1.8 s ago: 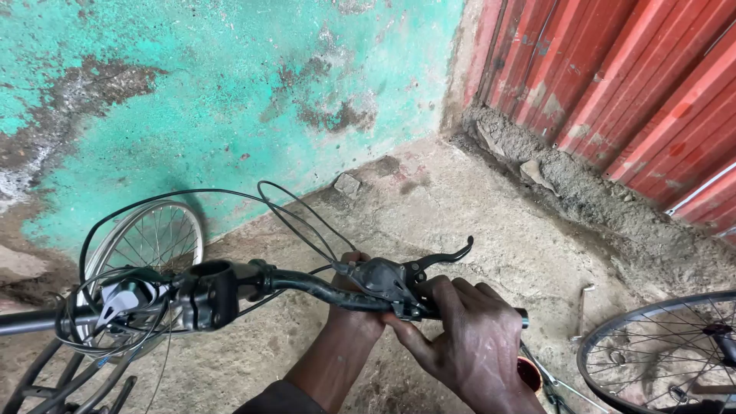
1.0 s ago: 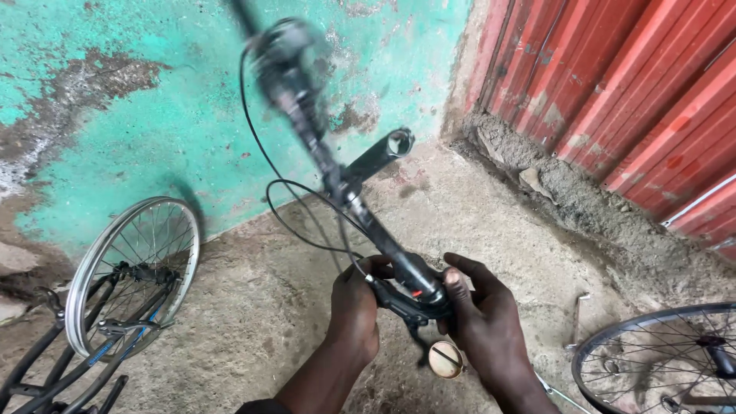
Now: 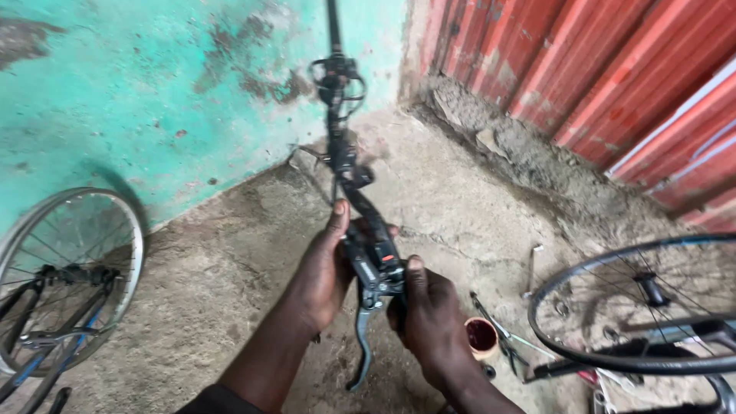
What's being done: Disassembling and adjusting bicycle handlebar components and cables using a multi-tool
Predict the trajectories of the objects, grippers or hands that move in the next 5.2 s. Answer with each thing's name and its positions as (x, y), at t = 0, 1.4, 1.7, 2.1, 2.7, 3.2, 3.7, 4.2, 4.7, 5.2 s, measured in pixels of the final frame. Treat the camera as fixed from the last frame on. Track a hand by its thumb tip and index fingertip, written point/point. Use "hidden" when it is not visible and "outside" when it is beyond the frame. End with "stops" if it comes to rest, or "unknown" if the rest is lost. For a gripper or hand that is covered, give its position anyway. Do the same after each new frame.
black bicycle handlebar with stem: (343, 173) (319, 251) (333, 246) (313, 278) (326, 249) (342, 215) (330, 200) (303, 203) (293, 204) (314, 219)
black brake lever with hose: (368, 297) (317, 301) (328, 293) (297, 314) (309, 302) (324, 288) (341, 349) (283, 387) (319, 353) (292, 373)
folding multi-tool: hidden hidden hidden hidden hidden outside (451, 267) (364, 270) (349, 277) (343, 290)
left hand: (340, 207)/(376, 215) (313, 234)/(319, 243) (330, 239)/(338, 242) (310, 272)/(320, 276) unknown
right hand: (416, 256)/(396, 310) (494, 381)/(469, 372) outside outside outside outside (469, 259)/(456, 258) (395, 238)/(355, 268) (370, 259)/(353, 288) (346, 304)/(351, 252)

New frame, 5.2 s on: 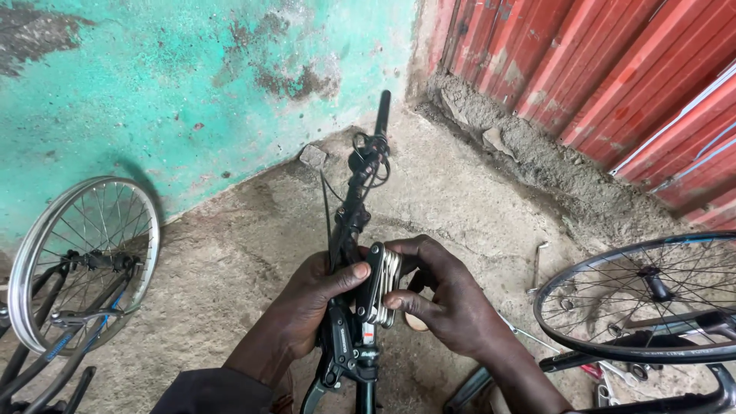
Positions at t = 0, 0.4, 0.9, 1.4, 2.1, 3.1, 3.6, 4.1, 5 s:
black bicycle handlebar with stem: (351, 219) (362, 223) (365, 226) (364, 231) (328, 208) (277, 189) (302, 237) (362, 249) (391, 264)
black brake lever with hose: (333, 359) (334, 364) (336, 368) (334, 373) (322, 330) (316, 320) (322, 278) (349, 263) (372, 230)
folding multi-tool: (378, 284) (383, 291) (384, 295) (384, 299) (404, 276) (387, 333) (385, 352) (414, 300) (425, 258)
left hand: (369, 268)/(377, 263) (376, 274)/(385, 273) (377, 278)/(380, 282) (373, 277)/(383, 284) (337, 250)/(350, 242) (285, 218)/(313, 215) (286, 209)/(313, 222) (317, 218)/(354, 229) (373, 231)/(355, 238)
right hand: (383, 296)/(385, 249) (396, 302)/(395, 258) (405, 262)/(382, 263) (406, 256)/(385, 264) (431, 261)/(414, 250) (353, 342)/(366, 329) (391, 300)/(369, 314) (393, 272)/(406, 248) (381, 240)/(403, 247)

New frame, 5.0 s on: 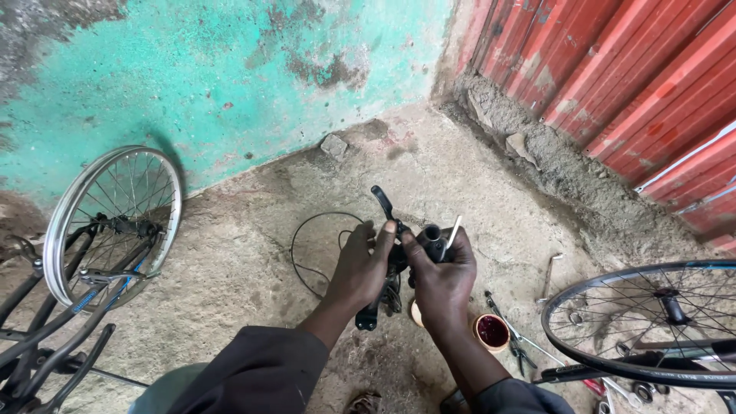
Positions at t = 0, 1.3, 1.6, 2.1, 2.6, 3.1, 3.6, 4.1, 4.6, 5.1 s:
black bicycle handlebar with stem: (408, 255) (363, 251) (362, 251) (366, 250) stops
black brake lever with hose: (392, 221) (326, 206) (324, 206) (331, 208) (333, 207) (334, 209) (333, 204) stops
folding multi-tool: (443, 253) (383, 299) (383, 297) (389, 283) (392, 306) (385, 289) (385, 308) (388, 316) (382, 296) (386, 314)
left hand: (393, 222)/(373, 228) (349, 212)/(359, 223) (346, 210)/(357, 222) (353, 213)/(365, 228) (357, 214)/(366, 229) stops
right hand: (401, 231)/(422, 240) (391, 263)/(366, 276) (390, 262)/(365, 276) (373, 281)/(375, 283) (371, 301)/(371, 284) (376, 289)/(387, 285) (381, 275)/(367, 283) (368, 295)/(359, 304) (373, 305)/(378, 288) (372, 289)/(373, 289)

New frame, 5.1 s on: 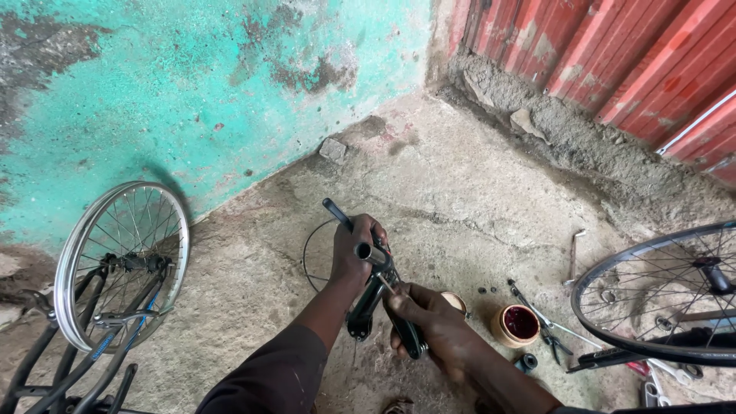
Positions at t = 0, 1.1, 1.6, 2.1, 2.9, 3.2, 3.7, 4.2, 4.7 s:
black bicycle handlebar with stem: (381, 261) (380, 271) (380, 271) (376, 275) (382, 307) (382, 295) (389, 263) (397, 265) (415, 274)
black brake lever with hose: (342, 216) (351, 220) (349, 220) (346, 221) (394, 271) (413, 273) (431, 280) (441, 262) (517, 204)
folding multi-tool: (406, 328) (397, 332) (398, 317) (421, 311) (423, 292) (430, 284) (438, 273) hidden hidden
left hand: (368, 226)/(379, 240) (378, 219)/(388, 241) (374, 217)/(387, 242) (366, 208)/(389, 244) (414, 256)/(421, 242) (420, 268)/(432, 261) (377, 219)/(409, 249) (407, 237)/(411, 250) (426, 236)/(434, 253)
right hand: (388, 303)/(389, 301) (398, 309)/(377, 309) (382, 333)/(390, 304) (394, 308)/(399, 312) (390, 321)/(402, 271) (392, 301)/(406, 265) (406, 282)/(422, 289) (410, 288)/(415, 280) (488, 224)/(504, 242)

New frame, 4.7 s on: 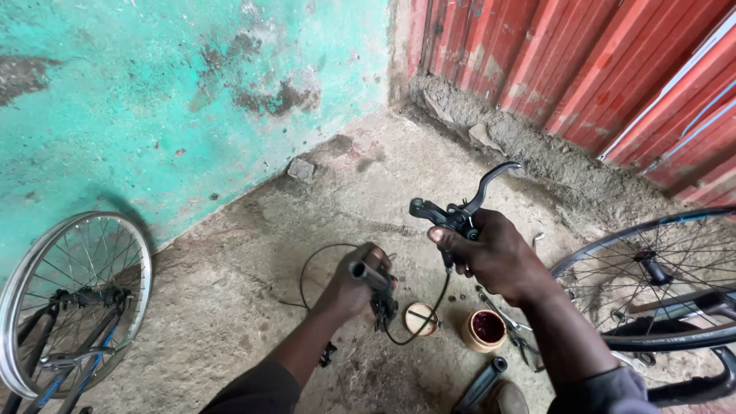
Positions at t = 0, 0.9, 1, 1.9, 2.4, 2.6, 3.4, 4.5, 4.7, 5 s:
black bicycle handlebar with stem: (377, 287) (350, 276) (348, 276) (300, 210) (323, 226) (341, 262) (389, 254) (359, 263) (366, 262) (369, 260)
black brake lever with hose: (458, 215) (420, 275) (418, 287) (380, 337) hidden hidden hidden hidden hidden hidden
folding multi-tool: hidden hidden hidden hidden (362, 303) (375, 265) (400, 283) (386, 254) (389, 252) (396, 250)
left hand: (385, 249)/(394, 266) (358, 248)/(344, 257) (345, 241)/(337, 254) (165, 213)/(181, 213) (210, 191)/(232, 197) (278, 207)/(293, 202) (384, 263)/(385, 210) (326, 219)/(364, 216) (320, 206)/(359, 204) (306, 217)/(345, 196)
right hand: (433, 235)/(450, 251) (416, 302)/(426, 283) (418, 310)/(422, 290) (392, 334)/(390, 332) (332, 306)/(334, 299) (333, 284)/(351, 244) (382, 259)/(375, 270) (353, 254)/(364, 246) (358, 250)/(378, 248) (362, 248)/(382, 246)

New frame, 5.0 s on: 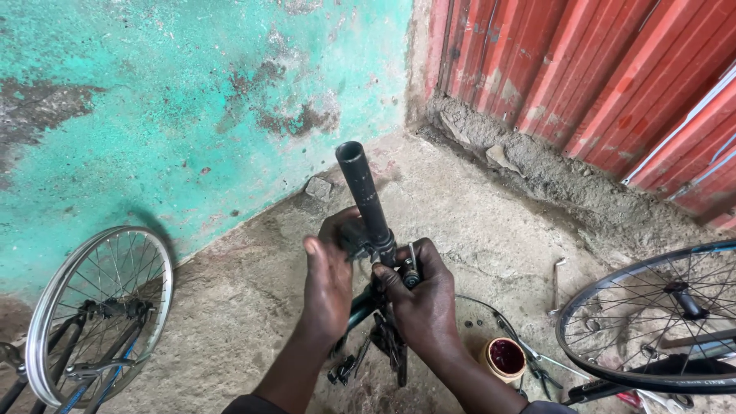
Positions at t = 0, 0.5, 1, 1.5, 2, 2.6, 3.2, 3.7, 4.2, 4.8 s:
black bicycle handlebar with stem: (383, 282) (388, 275) (359, 294) (351, 305) (342, 296) (348, 298) (355, 298) (351, 309) (348, 302) (343, 308)
folding multi-tool: (411, 273) (411, 274) (388, 296) (400, 333) (389, 337) (396, 338) (392, 311) (394, 301) (398, 337) (385, 330)
left hand: (323, 238)/(361, 217) (337, 248)/(368, 217) (309, 226)/(354, 249) (312, 227)/(353, 252) (336, 245)/(361, 264) (349, 250)/(368, 270) (339, 248)/(365, 262) (342, 243)/(368, 263) (343, 246)/(370, 271) (332, 245)/(361, 267)
right hand: (376, 269)/(396, 268) (375, 271)/(400, 275) (351, 306)/(383, 297) (385, 295)/(371, 289) (385, 285)/(360, 300) (376, 294)/(363, 302) (371, 303)/(379, 311) (370, 315)/(382, 280) (367, 329)/(371, 331) (380, 293)/(352, 326)

